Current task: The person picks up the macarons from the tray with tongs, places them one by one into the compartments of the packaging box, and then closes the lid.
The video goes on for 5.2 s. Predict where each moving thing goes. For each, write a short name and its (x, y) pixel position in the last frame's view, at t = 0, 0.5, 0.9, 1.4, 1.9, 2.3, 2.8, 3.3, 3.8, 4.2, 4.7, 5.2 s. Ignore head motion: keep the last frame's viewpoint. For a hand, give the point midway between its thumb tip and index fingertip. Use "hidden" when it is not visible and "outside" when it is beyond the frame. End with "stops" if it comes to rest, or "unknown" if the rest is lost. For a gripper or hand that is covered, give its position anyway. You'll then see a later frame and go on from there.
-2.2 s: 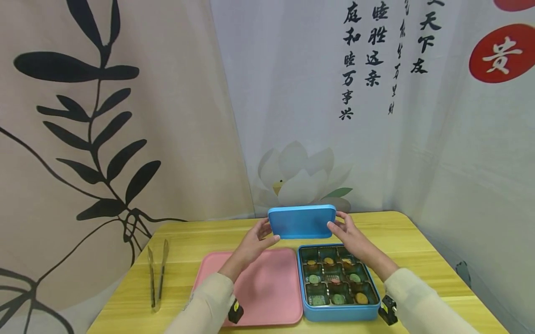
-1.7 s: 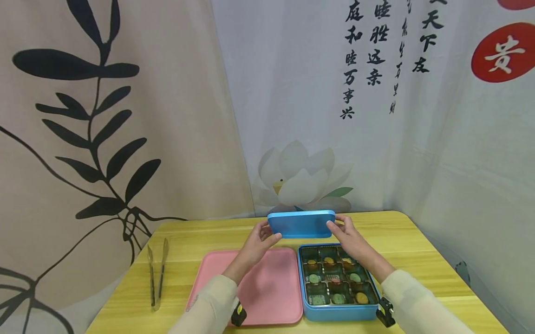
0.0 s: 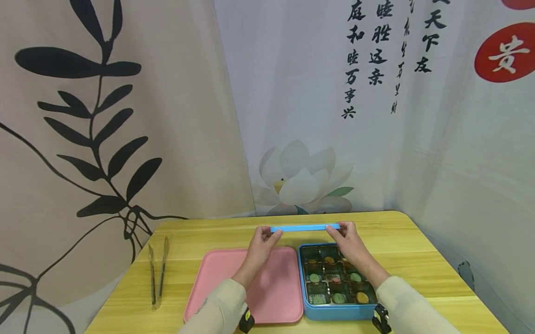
blue square box lid: (305, 227) (305, 225) (304, 225) (306, 224) (306, 223) (306, 223) (309, 226) (317, 232) (324, 239) (329, 246) (335, 256) (337, 266)
left hand: (271, 230) (271, 227) (270, 228) (272, 229) (273, 230) (273, 230) (276, 233) (284, 239) (290, 248) (295, 257) (299, 268) (302, 279)
right hand: (328, 225) (327, 224) (326, 224) (328, 224) (328, 227) (328, 228) (332, 232) (341, 242) (349, 250) (355, 256) (362, 269) (365, 278)

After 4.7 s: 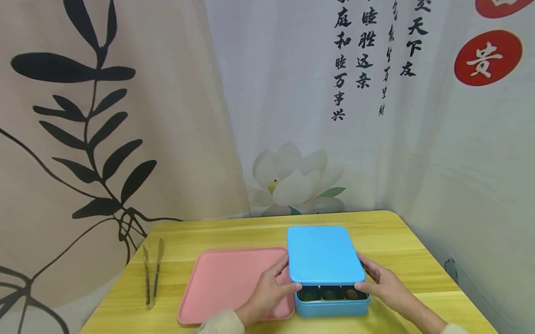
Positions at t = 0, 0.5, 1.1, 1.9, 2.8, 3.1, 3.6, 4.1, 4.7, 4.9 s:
blue square box lid: (324, 254) (327, 263) (328, 267) stops
left hand: (290, 266) (293, 277) (294, 281) (294, 283) (295, 286) (294, 284) stops
right hand: (351, 266) (354, 275) (354, 280) unknown

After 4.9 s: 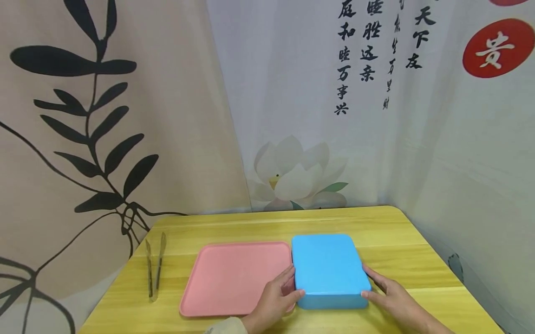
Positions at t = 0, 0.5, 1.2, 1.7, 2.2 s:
left hand: (295, 276) (293, 255) unknown
right hand: (356, 276) (351, 259) (347, 258) (344, 249) (342, 250)

